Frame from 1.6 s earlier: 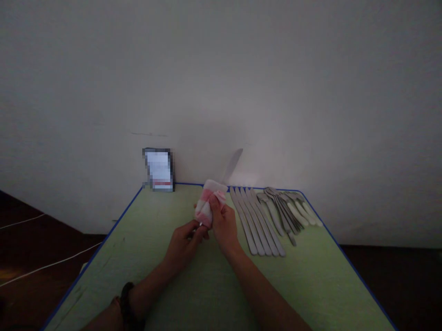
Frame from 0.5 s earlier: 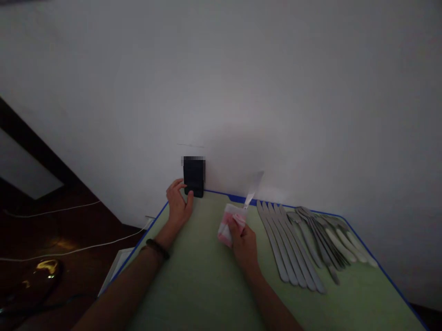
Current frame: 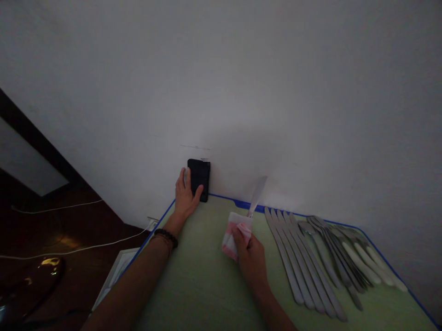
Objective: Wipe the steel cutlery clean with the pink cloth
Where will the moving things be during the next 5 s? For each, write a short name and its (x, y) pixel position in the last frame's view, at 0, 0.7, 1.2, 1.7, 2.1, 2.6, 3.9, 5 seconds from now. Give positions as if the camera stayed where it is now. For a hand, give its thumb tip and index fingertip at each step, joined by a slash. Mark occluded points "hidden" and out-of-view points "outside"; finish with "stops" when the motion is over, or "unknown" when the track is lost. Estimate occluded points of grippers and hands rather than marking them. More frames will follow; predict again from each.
pink and white cloth: (235, 234) (235, 233) (244, 234) (248, 233) (250, 234) (341, 219) (354, 224) (355, 222)
steel table knife: (249, 215) (249, 214) (262, 220) (265, 218) (263, 223) (296, 245) (294, 253) (294, 248)
left hand: (202, 186)/(189, 168) (200, 187)/(188, 172) (219, 228)/(219, 225) (239, 258)/(235, 262) (245, 258)/(238, 269) (249, 265)/(240, 282) (244, 254)/(244, 279) (245, 254)/(238, 275)
right hand: (235, 228)/(233, 237) (234, 228)/(231, 235) (247, 230)/(241, 240) (249, 231)/(238, 231) (255, 230)/(237, 233) (360, 209)/(317, 205) (373, 214)/(321, 217) (367, 210)/(320, 216)

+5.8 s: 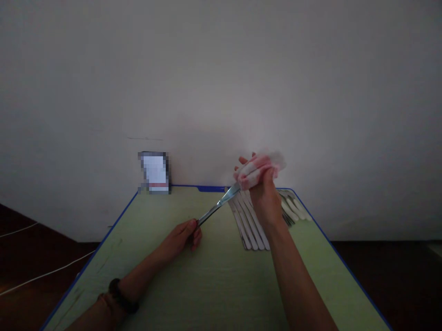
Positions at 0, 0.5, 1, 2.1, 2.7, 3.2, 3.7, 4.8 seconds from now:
pink and white cloth: (257, 171) (258, 175) (228, 189) (206, 203) (209, 201) (208, 202) (206, 204) (230, 192)
steel table knife: (226, 199) (230, 206) (225, 201) (215, 197) (220, 196) (218, 195) (218, 195) (228, 203)
left hand: (197, 219)/(195, 236) (203, 226)/(199, 243) (203, 225)/(199, 243) (198, 228)/(194, 241) (198, 226)/(194, 234) (197, 225)/(192, 236) (198, 224)/(193, 233) (205, 234)/(203, 241)
right hand: (272, 165)/(245, 159) (261, 165)/(239, 174) (231, 185)/(214, 202) (208, 197)/(194, 213) (212, 195)/(195, 209) unknown

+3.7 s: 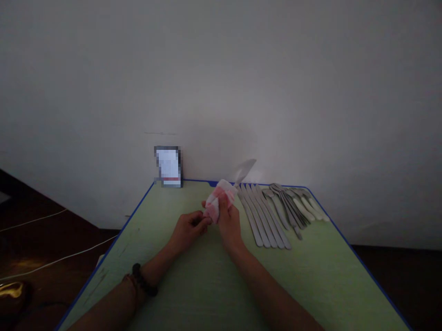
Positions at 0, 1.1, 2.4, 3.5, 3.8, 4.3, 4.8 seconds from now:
pink and white cloth: (219, 199) (243, 188) (215, 204) (219, 203) (220, 202) (221, 202) (247, 189)
steel table knife: (230, 190) (240, 199) (231, 194) (234, 194) (235, 197) (238, 196) (242, 201)
left hand: (211, 218)/(206, 226) (217, 228)/(215, 235) (213, 220)/(203, 235) (216, 227)/(211, 235) (218, 222)/(211, 236) (215, 219)/(212, 230) (215, 221)/(206, 232)
right hand: (223, 193)/(206, 205) (249, 183)/(233, 187) (223, 197)/(205, 209) (220, 198)/(215, 213) (222, 197)/(213, 211) (223, 197)/(215, 213) (247, 184)/(231, 191)

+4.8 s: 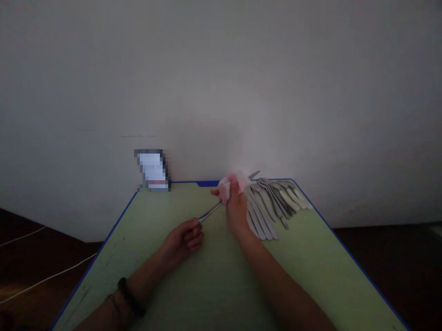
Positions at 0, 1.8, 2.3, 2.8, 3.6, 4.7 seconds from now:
pink and white cloth: (231, 186) hidden (232, 184) (237, 182) (237, 180) (202, 203)
steel table knife: (227, 198) (220, 203) (223, 207) (226, 206) (226, 204) (202, 189)
left hand: (201, 220)/(193, 233) (207, 229)/(202, 240) (208, 232)/(203, 243) (207, 232)/(199, 244) (206, 230)/(202, 243) (187, 164)/(194, 161)

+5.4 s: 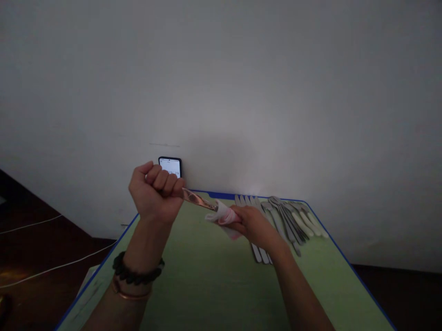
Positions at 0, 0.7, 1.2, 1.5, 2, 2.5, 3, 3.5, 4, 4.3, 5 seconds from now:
pink and white cloth: (225, 219) (226, 218) (235, 222) (222, 223) (235, 221) (243, 221) (232, 218) (231, 219) (255, 203) (264, 193) (298, 194)
steel table knife: (202, 201) (197, 205) (198, 201) (213, 211) (199, 204) (192, 201) (223, 209) (223, 210) (258, 194) (269, 198) (278, 208)
left hand: (156, 162)/(148, 184) (153, 164)/(146, 191) (147, 163)/(158, 181) (176, 171)/(177, 199) (160, 171)/(155, 193) (146, 167)/(145, 192) (202, 179)/(198, 201) (200, 182)/(199, 209) (217, 181)/(222, 179) (242, 230)/(245, 230) (249, 217)/(239, 233)
right hand: (223, 224)/(225, 223) (221, 224)/(225, 224) (230, 224)/(234, 226) (222, 226)/(226, 228) (233, 226)/(237, 229) (243, 226)/(245, 229) (231, 224)/(234, 225) (231, 226)/(235, 228) (246, 198)/(245, 208) (267, 182)/(256, 192) (312, 178)/(297, 190)

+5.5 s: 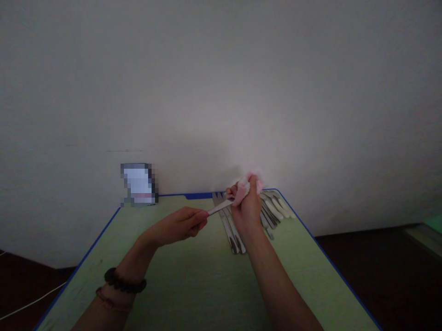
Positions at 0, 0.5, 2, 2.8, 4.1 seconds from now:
pink and white cloth: (245, 188) (227, 194) (216, 196) (231, 192) (222, 195)
right hand: (257, 171)/(247, 181) (236, 180)/(226, 190) (229, 184)/(209, 190) (242, 182)/(221, 184) (234, 182)/(211, 189)

